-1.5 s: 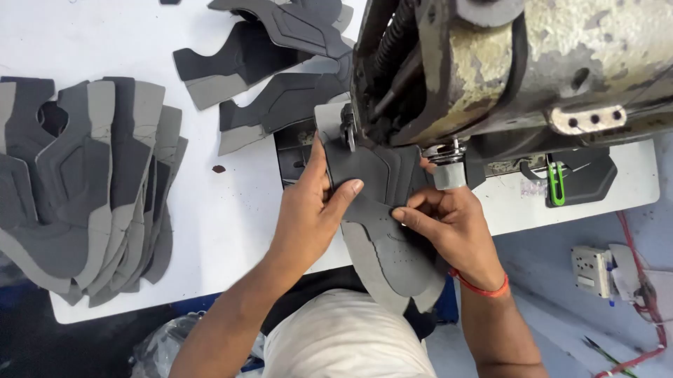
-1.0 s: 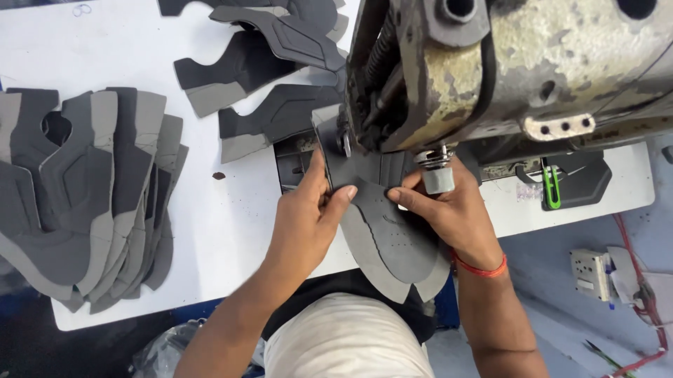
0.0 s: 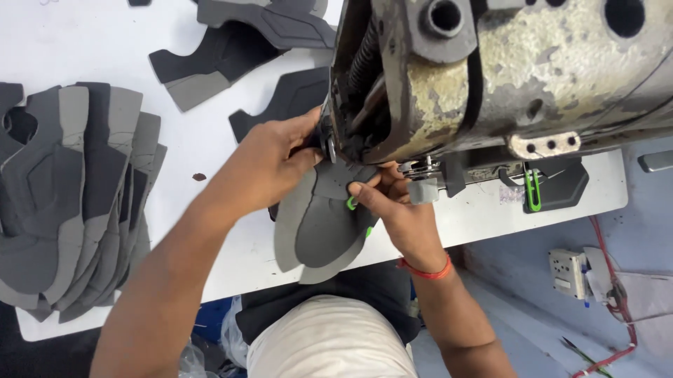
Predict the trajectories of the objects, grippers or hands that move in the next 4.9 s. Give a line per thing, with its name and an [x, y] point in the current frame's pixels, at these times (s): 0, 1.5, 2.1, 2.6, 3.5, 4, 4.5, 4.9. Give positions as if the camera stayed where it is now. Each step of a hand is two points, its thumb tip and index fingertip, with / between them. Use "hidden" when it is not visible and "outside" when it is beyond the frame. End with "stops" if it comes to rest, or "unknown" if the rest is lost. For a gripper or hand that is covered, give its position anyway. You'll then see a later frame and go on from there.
black and grey shoe upper: [331, 200] [304, 205] [305, 185] [310, 185] [339, 182] [339, 173] stops
left hand: [321, 155]/[338, 99] [316, 192]/[316, 128] [313, 157]/[324, 100] [314, 143]/[309, 86] [315, 162]/[297, 129] [319, 160]/[289, 132] [319, 156]/[286, 131] [321, 160]/[284, 135]
right hand: [356, 189]/[365, 174] [359, 180]/[360, 168] [361, 181]/[360, 177] [369, 216]/[316, 231] [402, 173]/[407, 165] [380, 173]/[414, 132] [379, 162]/[400, 137] [378, 167]/[408, 131]

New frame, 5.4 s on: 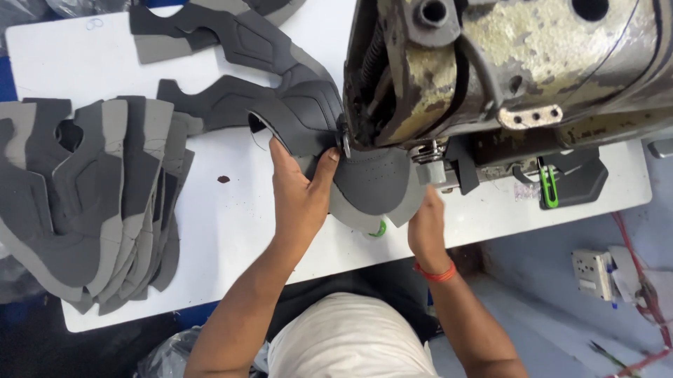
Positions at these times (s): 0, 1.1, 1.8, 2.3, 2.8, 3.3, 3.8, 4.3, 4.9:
green-handled scissors: [377, 228] [359, 233] [363, 232] [340, 221] [303, 205] [352, 211] [362, 209] stops
black and grey shoe upper: [360, 163] [362, 163] [362, 163] [362, 163] [362, 163] [362, 163] [345, 169] [333, 166] [318, 140]
black and grey shoe upper: [276, 79] [255, 103] [308, 60] [263, 116] [260, 111] [251, 113] stops
left hand: [336, 150]/[304, 125] [276, 167]/[258, 159] [304, 127]/[309, 132] [245, 153]/[243, 164] [240, 160]/[241, 165] [272, 181]/[313, 190] [331, 161]/[328, 150] [338, 180]/[353, 186] [332, 152]/[347, 163]
right hand: [412, 191]/[401, 192] [372, 259]/[383, 255] [362, 242]/[362, 243] [343, 260]/[376, 243] [301, 231]/[317, 227] [379, 227]/[381, 216] [402, 247]/[436, 198] [397, 186]/[405, 165] [403, 160]/[401, 164]

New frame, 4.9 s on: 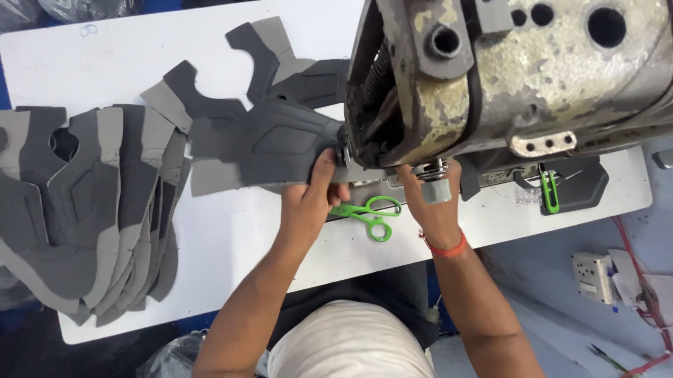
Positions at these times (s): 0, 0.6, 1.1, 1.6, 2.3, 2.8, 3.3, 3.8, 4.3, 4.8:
black and grey shoe upper: [316, 142] [317, 120] stops
black and grey shoe upper: [55, 226] [55, 226] [55, 226] [55, 226] [56, 211] outside [351, 264] [388, 268] [387, 268] [392, 260]
dark angled overlay strip: hidden hidden hidden [513, 131] [373, 278] [312, 312] [405, 278] [526, 235] [357, 258] [355, 253]
left hand: [330, 155]/[345, 165] [338, 233]/[334, 215] [339, 256]/[331, 257] [338, 265]/[328, 267] [54, 222]/outside outside [296, 288]/[287, 256] [352, 267]/[361, 248] [344, 267]/[354, 254] [346, 268]/[353, 252]
right hand: [403, 162]/[401, 166] [442, 173]/[440, 161] [464, 78]/[465, 72] [510, 134]/[517, 112] [396, 276]/[394, 262] [333, 321]/[326, 312] [402, 292]/[399, 281] [520, 275]/[541, 258] [380, 295]/[378, 272] [377, 293]/[376, 271]

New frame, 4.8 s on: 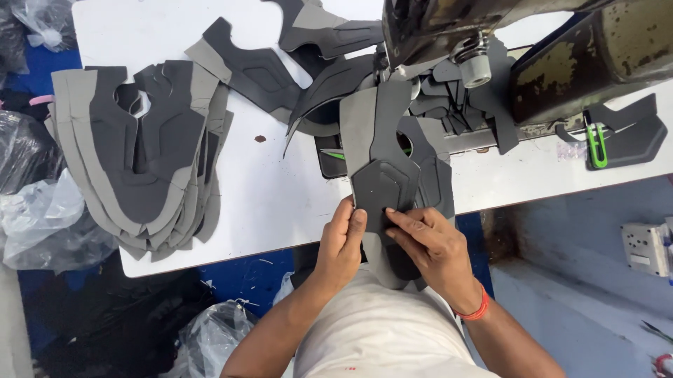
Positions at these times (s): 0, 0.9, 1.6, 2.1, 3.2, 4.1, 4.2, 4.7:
black and grey shoe upper: [405, 200] [392, 206] [390, 203] [390, 202] [404, 227] stops
dark angled overlay strip: [370, 197] [344, 200] [341, 201] [339, 204] [329, 195] stops
left hand: [361, 211]/[369, 202] [360, 219]/[353, 202] [368, 227]/[357, 204] [377, 235]/[375, 226] [377, 221]/[375, 210] stops
right hand: [392, 235]/[389, 210] [408, 228]/[394, 199] [393, 236]/[393, 199] [391, 238]/[393, 199] [440, 221]/[459, 184] stops

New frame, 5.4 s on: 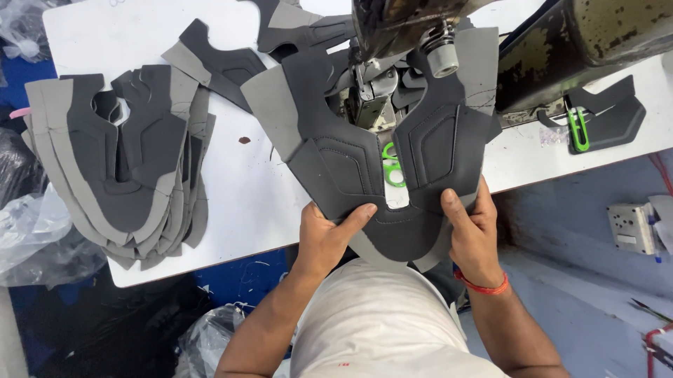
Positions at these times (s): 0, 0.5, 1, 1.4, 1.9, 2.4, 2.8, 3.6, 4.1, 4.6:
black and grey shoe upper: [395, 212] [385, 207] [389, 205] [403, 207] [406, 204] [404, 203] [403, 201] [397, 177] [392, 161] [388, 144]
dark angled overlay strip: [319, 184] [327, 192] [337, 205] [364, 212] [373, 193] [370, 202] [368, 203] [365, 185] [363, 158] [354, 134]
left hand: [371, 209]/[370, 197] [375, 216]/[373, 202] [381, 230]/[378, 213] [399, 241]/[397, 227] [383, 193]/[374, 183] [374, 176]/[369, 177] [369, 175]/[371, 177] [365, 154]/[357, 167] [357, 114]/[356, 124] [349, 86]/[334, 106]
right hand: [448, 192]/[449, 161] [418, 204]/[416, 172] [402, 220]/[402, 194] [418, 234]/[427, 194] [418, 226]/[431, 187] [414, 225]/[424, 189] [418, 231]/[430, 192] [416, 218]/[426, 176] [413, 184]/[423, 134] [402, 154]/[412, 103]

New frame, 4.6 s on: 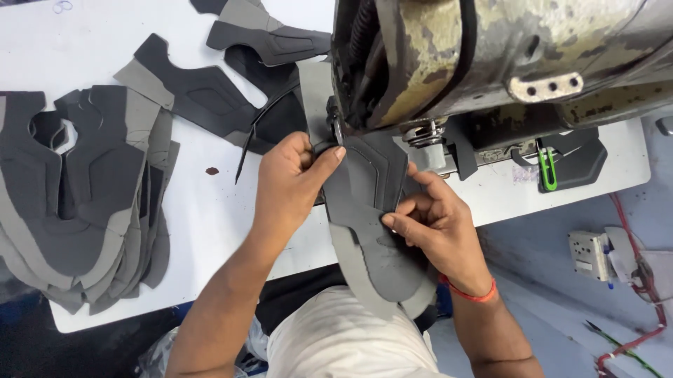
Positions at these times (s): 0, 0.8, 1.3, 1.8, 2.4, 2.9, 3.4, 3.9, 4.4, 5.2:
black and grey shoe upper: [376, 210] [374, 190] [375, 179] [372, 176] [330, 183] [324, 191] [326, 190] [326, 175] [337, 170] [342, 170]
dark angled overlay strip: [342, 197] [344, 176] [341, 154] [346, 153] [333, 159] [327, 159] [328, 156] hidden hidden hidden
left hand: [339, 150]/[322, 167] [345, 145]/[327, 130] [340, 169]/[316, 131] [331, 156]/[313, 114] [330, 129]/[353, 100] [336, 173]/[324, 113] [334, 174]/[331, 111] [330, 158]/[333, 94] [330, 140]/[326, 78] [328, 135]/[339, 63]
right hand: [391, 220]/[403, 167] [388, 181]/[401, 159] [384, 166]/[401, 145] [375, 162]/[390, 150] [354, 170]/[364, 177] [378, 154]/[371, 167] [378, 154]/[382, 144] [377, 147]/[374, 143] [380, 269]/[349, 283] [352, 198]/[338, 203]

